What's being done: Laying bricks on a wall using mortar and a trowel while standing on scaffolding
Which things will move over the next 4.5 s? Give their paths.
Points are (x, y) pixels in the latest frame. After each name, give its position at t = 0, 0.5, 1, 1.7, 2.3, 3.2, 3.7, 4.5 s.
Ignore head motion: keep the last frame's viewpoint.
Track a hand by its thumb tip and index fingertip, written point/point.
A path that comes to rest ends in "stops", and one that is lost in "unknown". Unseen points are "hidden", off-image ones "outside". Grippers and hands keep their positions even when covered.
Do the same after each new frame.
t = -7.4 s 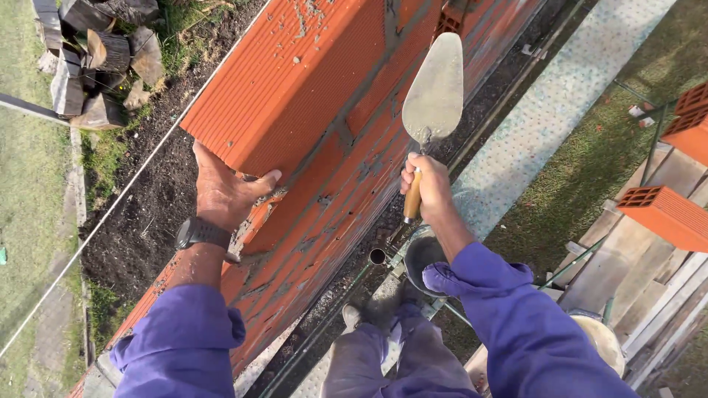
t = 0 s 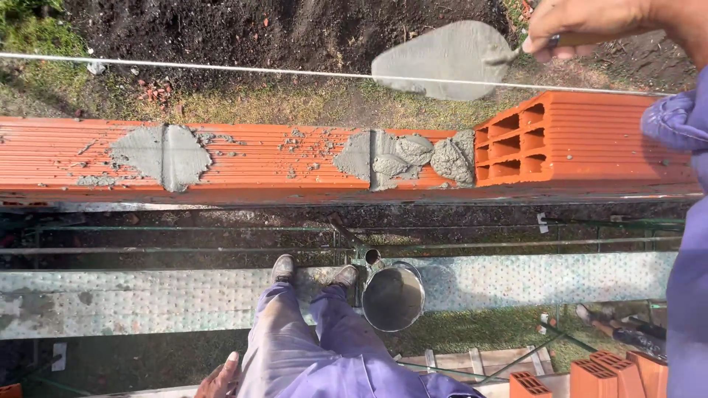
steel trowel with wooden handle: (459, 60) (502, 190) (386, 325) (400, 346) (309, 383) (370, 390) (281, 355) (331, 342)
black bucket of grey mortar: (393, 297) (393, 297) (393, 297) (393, 297) (391, 299) (360, 360) (314, 349) (317, 345)
left hand: (234, 354)/(239, 365) (274, 331)/(256, 314) unknown
right hand: (530, 49)/(533, 56) (532, 253)/(544, 251) (361, 361)/(364, 381) (367, 333)/(367, 334) (289, 387)/(278, 388) outside (263, 387)/(245, 395) outside/(307, 394)

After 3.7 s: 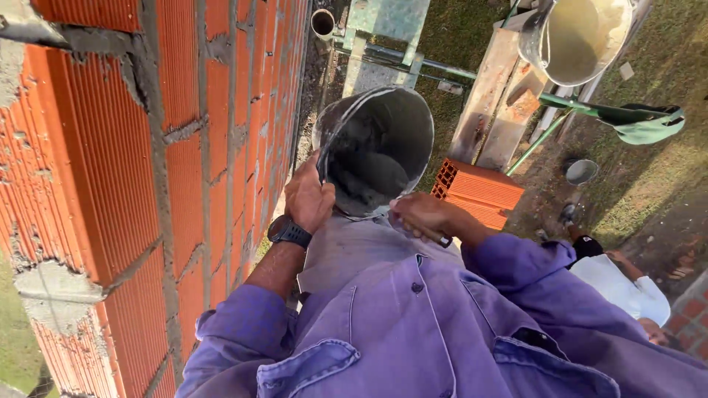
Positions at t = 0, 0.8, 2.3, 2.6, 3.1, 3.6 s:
steel trowel with wooden handle: (378, 180) (376, 125) (393, 147) (409, 156) (433, 113) (437, 123)
black bucket of grey mortar: (374, 149) (371, 145) (393, 131) (395, 131) (394, 126) (407, 132)
left hand: (327, 184)/(322, 148) (327, 186)/(316, 158) (350, 177)/(340, 137) (352, 182)/(347, 140) (354, 182)/(343, 139) (366, 201)/(358, 150)
right hand: (399, 207)/(399, 224) (426, 172)/(422, 168) (424, 173)/(425, 156) (428, 171)/(442, 167) (456, 159)/(470, 147) (451, 156)/(459, 150)

